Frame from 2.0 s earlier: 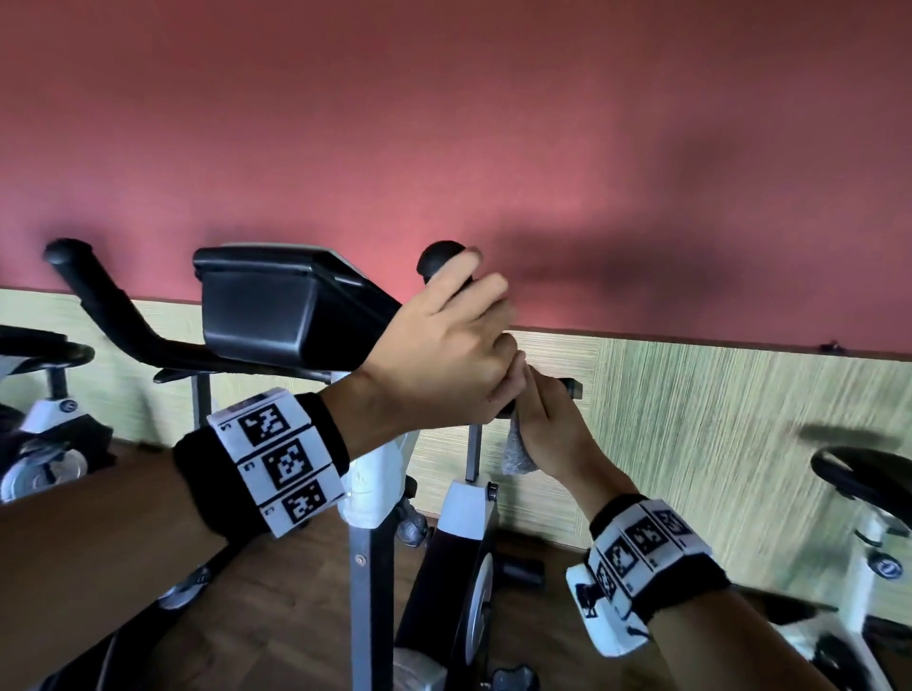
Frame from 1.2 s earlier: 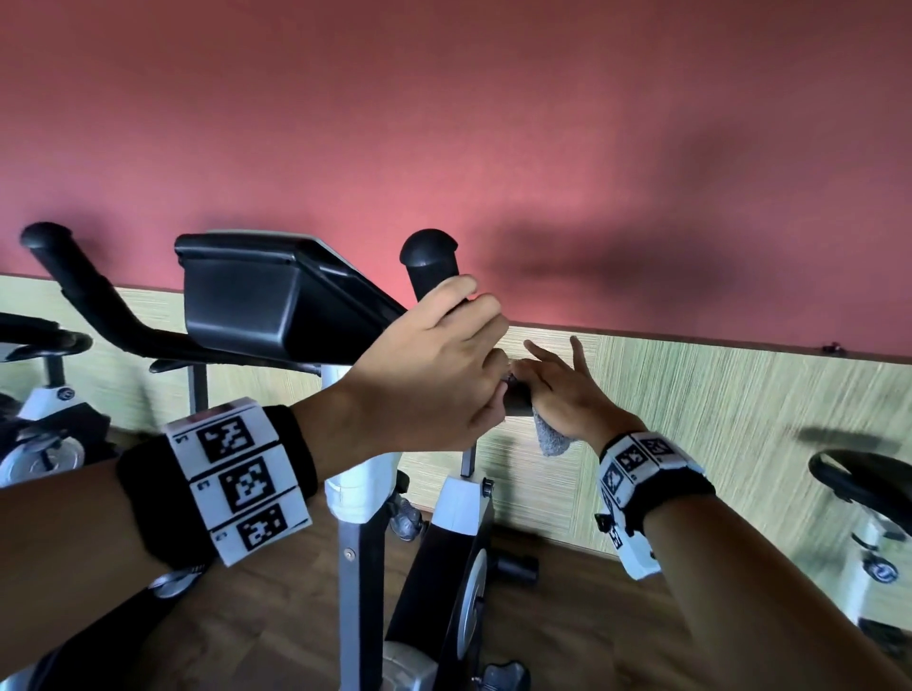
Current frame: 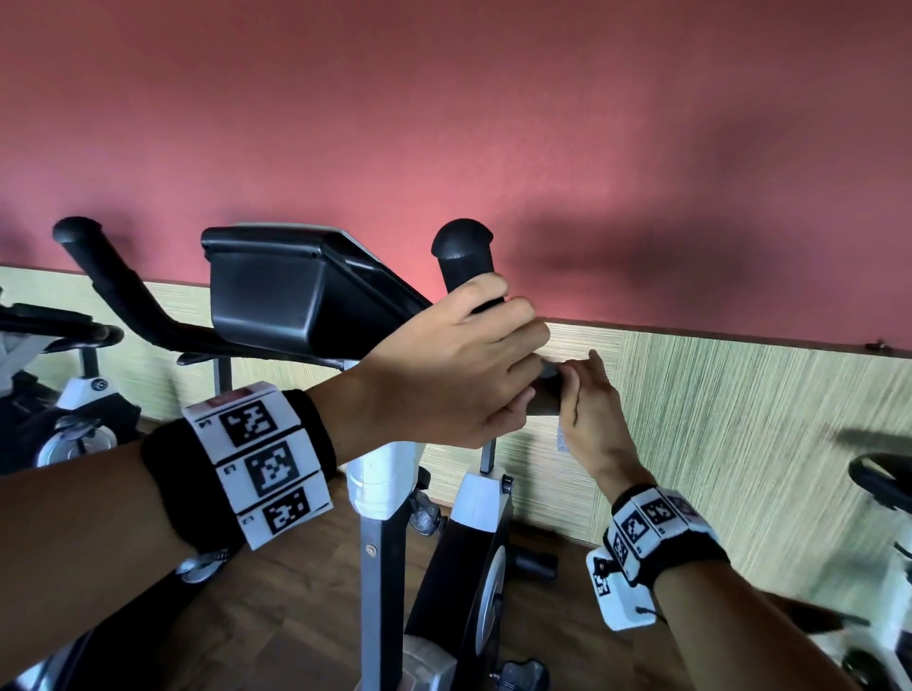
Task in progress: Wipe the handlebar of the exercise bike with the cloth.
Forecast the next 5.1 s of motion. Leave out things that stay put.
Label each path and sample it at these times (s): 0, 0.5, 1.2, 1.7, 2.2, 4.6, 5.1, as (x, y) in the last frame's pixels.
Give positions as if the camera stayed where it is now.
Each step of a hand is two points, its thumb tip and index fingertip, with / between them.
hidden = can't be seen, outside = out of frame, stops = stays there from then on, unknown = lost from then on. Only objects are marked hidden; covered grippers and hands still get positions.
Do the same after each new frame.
grey cloth: (561, 436) (580, 439) (562, 423) (548, 431) (538, 441) hidden hidden
right hand: (571, 363)/(549, 376) (566, 346)/(532, 368) (581, 392)/(566, 371) (571, 366)/(544, 369) (539, 350)/(536, 401) unknown

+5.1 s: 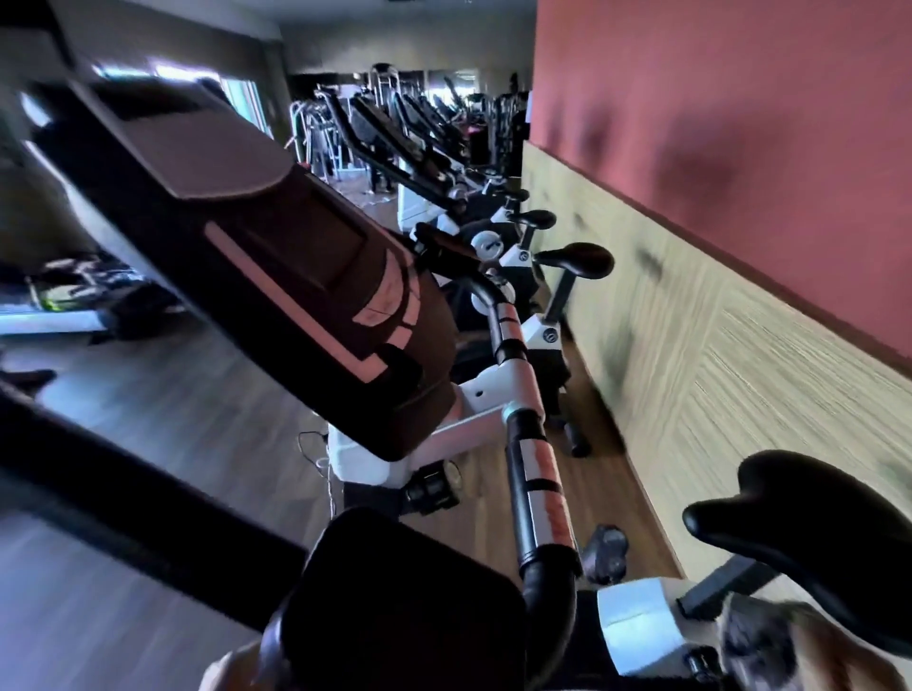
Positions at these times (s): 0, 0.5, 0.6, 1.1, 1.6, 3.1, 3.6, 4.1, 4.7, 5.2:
grey cloth: hidden (400, 486) (358, 480) (300, 569) (290, 576) (252, 636) (241, 576) (234, 631) (253, 682) (236, 635)

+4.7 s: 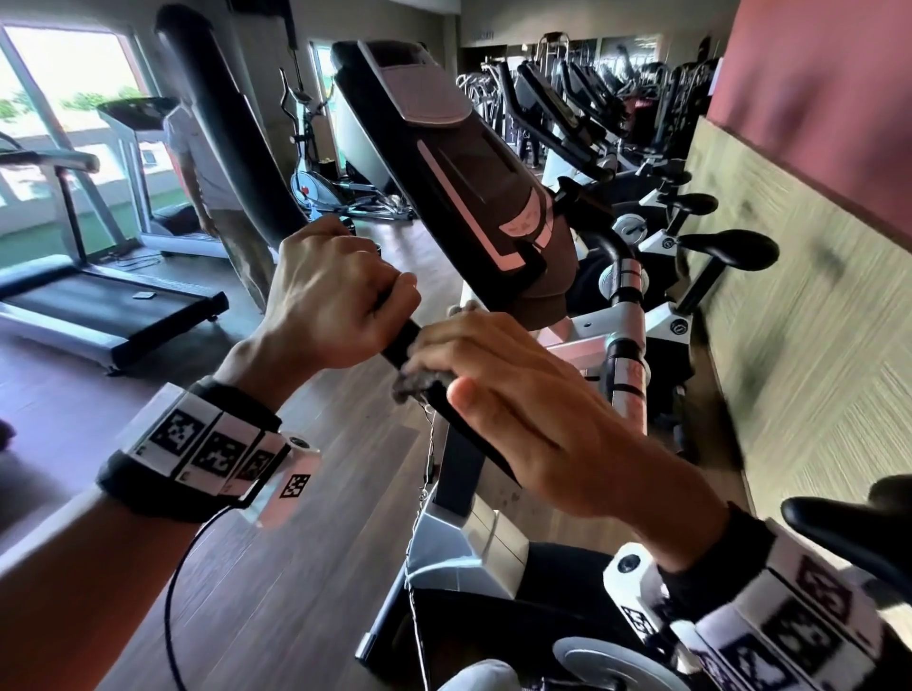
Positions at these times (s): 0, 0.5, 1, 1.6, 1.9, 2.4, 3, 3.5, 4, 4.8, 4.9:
grey cloth: (423, 383) (417, 359) (476, 377) (443, 351) (431, 347) (446, 356) (440, 353) (450, 356) (428, 339) (552, 389) (584, 364)
left hand: (404, 263)/(369, 306) (413, 257)/(380, 308) (406, 259)/(384, 306) (405, 262)/(385, 310) (407, 258)/(381, 311) (406, 258)/(371, 310) (406, 259)/(374, 310) (412, 258)/(381, 313) (411, 255)/(378, 311) (438, 256)/(421, 304) (488, 265)/(477, 305)
right hand: (463, 365)/(424, 350) (460, 369)/(437, 298) (510, 421)/(481, 348) (492, 400)/(469, 326) (476, 391)/(455, 312) (486, 394)/(460, 317) (493, 401)/(468, 324) (493, 399)/(467, 321) (473, 391)/(451, 311) (608, 393)/(573, 355) (619, 381)/(584, 353)

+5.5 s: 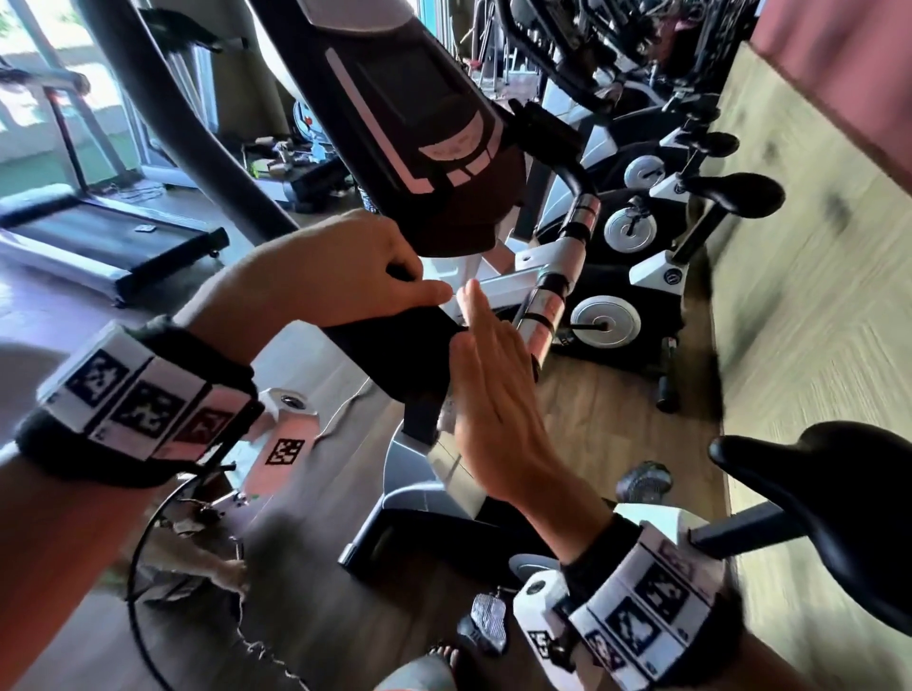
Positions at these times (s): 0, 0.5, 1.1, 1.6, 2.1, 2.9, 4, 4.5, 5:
grey cloth: hidden hidden hidden (492, 345) (481, 333) (493, 330) (558, 277) (507, 291) (489, 326)
left hand: (453, 289)/(389, 311) (453, 286)/(402, 312) (453, 285)/(398, 314) (452, 286)/(401, 311) (460, 287)/(399, 306) stops
right hand: (465, 352)/(469, 307) (458, 323)/(509, 265) (459, 343)/(486, 286) (514, 330)/(509, 330) (514, 336)/(487, 313) (512, 322)/(492, 308) (583, 292)/(555, 239) (514, 284)/(499, 275) (511, 313)/(483, 319)

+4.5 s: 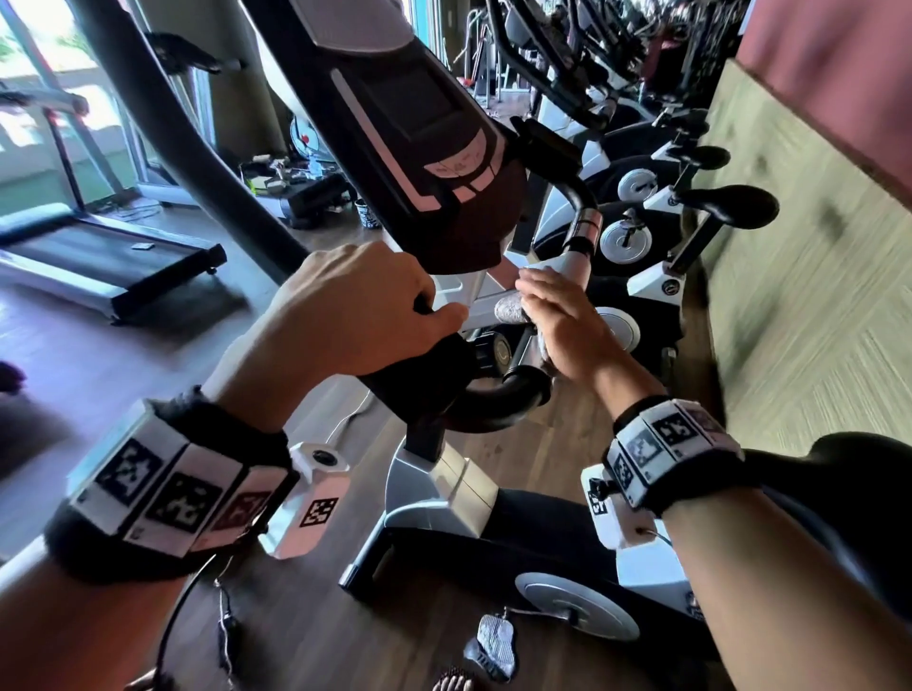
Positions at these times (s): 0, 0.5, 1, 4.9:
grey cloth: (513, 308) (496, 344) (497, 369) hidden
right hand: (520, 301)/(505, 292) (518, 330)/(489, 337) (512, 336)/(494, 358) unknown

